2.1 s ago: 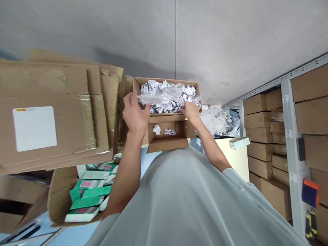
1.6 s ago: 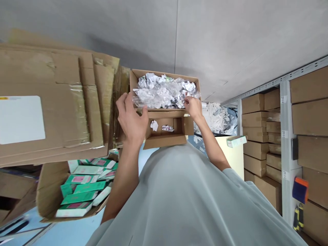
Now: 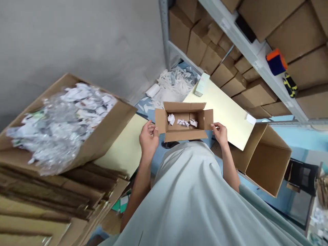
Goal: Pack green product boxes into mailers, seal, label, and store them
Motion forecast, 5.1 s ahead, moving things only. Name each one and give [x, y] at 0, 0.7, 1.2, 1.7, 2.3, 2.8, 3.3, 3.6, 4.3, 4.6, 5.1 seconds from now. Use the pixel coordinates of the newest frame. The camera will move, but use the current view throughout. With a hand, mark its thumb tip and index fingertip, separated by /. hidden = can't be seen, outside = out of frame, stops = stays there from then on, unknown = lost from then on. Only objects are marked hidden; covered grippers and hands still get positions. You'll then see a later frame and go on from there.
small brown cardboard mailer box: [184, 122] [230, 107] [229, 106] [230, 105] [244, 102] [244, 102] [244, 102] [244, 102] [244, 102] [244, 102] [215, 108]
green and white product box: [202, 85] [202, 85] [202, 84] [205, 83] [240, 95] [240, 107] [228, 108] [221, 111] [229, 106] [228, 107] [202, 112]
crumpled white paper ball: [193, 123] [227, 116] [226, 116] [226, 116] [226, 116] hidden hidden hidden hidden hidden hidden
left hand: [156, 129]/[151, 121] [212, 100]/[211, 96] [206, 91]/[200, 84] [207, 89]/[202, 84] [231, 97]/[235, 88] [230, 109]/[236, 101] [222, 108]/[227, 102] [216, 110]/[220, 106] [216, 98]/[212, 92] [214, 100]/[212, 102] [183, 115]/[182, 116]
right hand: [211, 123]/[211, 127] [243, 117]/[240, 121] [251, 114]/[247, 115] [248, 109]/[243, 112] [266, 92]/[267, 87] [263, 104]/[255, 102] [234, 114]/[238, 105] [228, 117]/[228, 112] [242, 119]/[243, 119] [241, 118]/[239, 121] [223, 112]/[222, 116]

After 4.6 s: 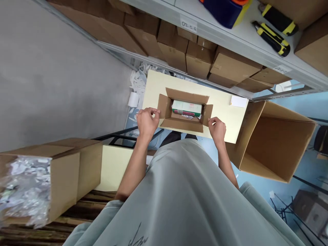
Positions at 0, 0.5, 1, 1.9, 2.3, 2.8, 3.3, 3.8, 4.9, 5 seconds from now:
small brown cardboard mailer box: [185, 111] [108, 163] outside outside outside outside outside outside outside [23, 245]
green and white product box: [187, 109] [141, 137] [79, 193] [73, 194] [73, 194] [73, 194] [73, 194] [73, 194] [83, 193] [91, 190]
crumpled white paper ball: hidden hidden hidden [9, 203] outside [26, 217] [25, 215] [25, 215] [71, 190] [80, 185]
crumpled white paper ball: hidden hidden hidden hidden hidden hidden [28, 166] [12, 180] [83, 187] [90, 182]
left hand: [158, 111]/[158, 113] [110, 156]/[114, 156] [68, 224]/[77, 220] [27, 242]/[14, 233] [33, 245]/[19, 238] [42, 241]/[35, 233] outside/[6, 239] outside/[21, 239] [73, 223]/[81, 220] [75, 220]/[83, 217]
right hand: [209, 119]/[209, 123] [166, 130]/[170, 134] [83, 176]/[95, 170] [28, 187]/[40, 178] outside/[18, 202] [30, 198]/[44, 189] outside/[8, 175] outside [85, 176]/[92, 173] [95, 174]/[102, 171]

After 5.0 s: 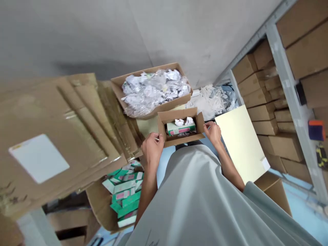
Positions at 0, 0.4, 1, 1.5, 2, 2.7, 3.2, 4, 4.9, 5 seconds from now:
small brown cardboard mailer box: [181, 126] [224, 136] [256, 146] [253, 145] [256, 143] [257, 144] [251, 144] [255, 143] stops
green and white product box: [181, 128] [219, 137] [251, 145] [250, 145] hidden hidden hidden hidden hidden hidden
orange and blue tape dispenser: [316, 130] [316, 130] [316, 130] [316, 130] [316, 130] [316, 130] [316, 130] [318, 129] [299, 140] [300, 142]
crumpled white paper ball: [189, 121] [229, 136] [259, 149] hidden hidden hidden hidden hidden hidden hidden
crumpled white paper ball: [179, 122] [219, 133] [250, 142] [250, 141] [250, 141] [250, 141] hidden hidden hidden hidden
left hand: [160, 135]/[160, 139] [205, 132]/[203, 133] [245, 135]/[242, 135] [244, 147]/[245, 138] [248, 138]/[256, 126] [250, 136]/[257, 128] [246, 134]/[244, 135] [299, 130]/[297, 132] [290, 140]/[287, 138] [288, 141]/[286, 139]
right hand: [204, 125]/[203, 127] [239, 147]/[237, 149] [261, 160]/[257, 161] [246, 157]/[250, 152] [253, 155]/[265, 154] [258, 152]/[267, 149] [254, 154]/[252, 152] [305, 136]/[309, 133] [292, 141]/[285, 139] [291, 143]/[285, 141]

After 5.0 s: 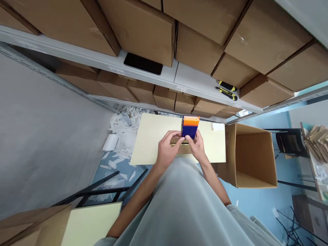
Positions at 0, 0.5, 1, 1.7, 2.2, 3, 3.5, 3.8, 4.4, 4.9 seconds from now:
orange and blue tape dispenser: [190, 128] [180, 141] [186, 147] [184, 157] [186, 145] [186, 145] [186, 146] [198, 146] [219, 145] [211, 147]
left hand: [183, 137]/[182, 135] [169, 146]/[168, 136] [176, 149]/[177, 147] [170, 152]/[170, 154] [160, 144]/[160, 145] [169, 145]/[166, 145] [170, 144]/[168, 144] [169, 144]/[167, 144] stops
right hand: [186, 136]/[187, 131] [177, 154]/[177, 144] [187, 157]/[186, 151] [185, 166]/[193, 163] [187, 152]/[193, 151] unknown

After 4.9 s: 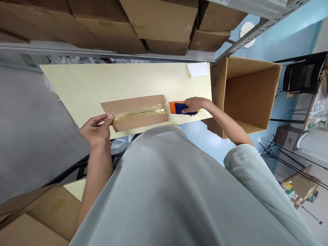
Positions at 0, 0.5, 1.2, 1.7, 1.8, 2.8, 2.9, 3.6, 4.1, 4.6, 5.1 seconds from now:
small brown cardboard mailer box: [137, 113] [139, 110] [139, 110] [139, 110] [137, 111] [143, 109] [144, 109] [126, 94] [108, 103] [103, 102] [103, 102]
orange and blue tape dispenser: [183, 108] [186, 98] hidden outside outside outside outside outside outside outside [105, 70]
left hand: [112, 117]/[107, 117] [121, 109]/[112, 100] unknown
right hand: [182, 115]/[188, 114] [181, 104]/[187, 99] unknown

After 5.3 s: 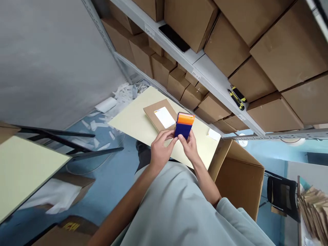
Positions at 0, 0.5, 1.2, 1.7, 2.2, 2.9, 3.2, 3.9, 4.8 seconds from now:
small brown cardboard mailer box: [161, 118] [161, 118] [161, 118] [161, 118] [161, 118] [161, 118] [161, 118] [166, 111] [165, 111]
orange and blue tape dispenser: [184, 126] [170, 139] [167, 151] [183, 152] [181, 149] [181, 145] [181, 147] [171, 144] [185, 155]
left hand: [178, 136]/[177, 131] [153, 138]/[152, 126] [146, 151]/[151, 154] [151, 148]/[153, 149] [154, 139]/[156, 140] [157, 133]/[159, 130] [168, 132]/[160, 125] [171, 121]/[160, 112] [181, 122]/[172, 112]
right hand: [179, 134]/[178, 127] [166, 150]/[168, 144] [169, 164]/[172, 155] [180, 159]/[186, 156] [179, 155]/[183, 150] [177, 152]/[181, 148] [178, 153]/[182, 150] [166, 149]/[170, 149] [182, 160]/[186, 159]

